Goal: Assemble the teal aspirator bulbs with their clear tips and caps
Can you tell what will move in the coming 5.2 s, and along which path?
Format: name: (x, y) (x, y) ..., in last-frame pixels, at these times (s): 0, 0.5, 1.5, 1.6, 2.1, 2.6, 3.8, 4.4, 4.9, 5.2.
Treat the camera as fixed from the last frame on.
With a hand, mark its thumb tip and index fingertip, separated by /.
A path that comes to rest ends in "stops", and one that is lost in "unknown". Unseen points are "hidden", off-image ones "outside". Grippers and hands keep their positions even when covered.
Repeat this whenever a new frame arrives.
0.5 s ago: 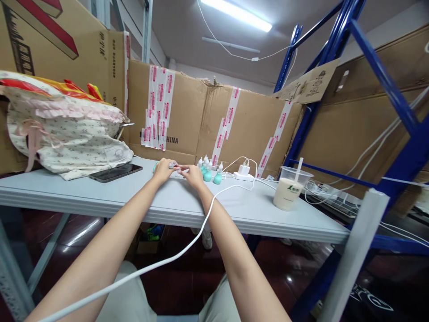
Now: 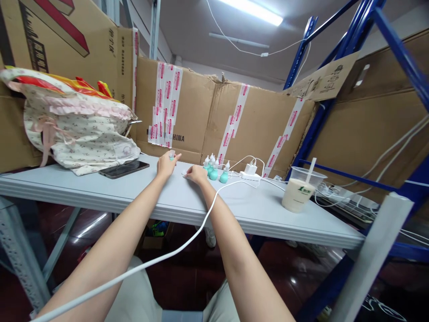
teal aspirator bulb: (172, 157) (167, 153) (177, 161) (175, 159) (153, 157) (163, 154) (157, 159) stops
left hand: (180, 154)/(177, 158) (172, 156)/(166, 149) (183, 161)/(181, 157) (179, 158)/(177, 153) (164, 160)/(161, 157) (171, 157)/(167, 157) (168, 156)/(164, 158) stops
right hand: (185, 176)/(187, 173) (185, 174)/(187, 173) (187, 162)/(188, 160) (188, 161)/(189, 159) (171, 169)/(173, 164) (175, 161)/(175, 158) (185, 161)/(184, 158) (181, 165)/(186, 164) (184, 169)/(182, 164) (186, 167)/(184, 161)

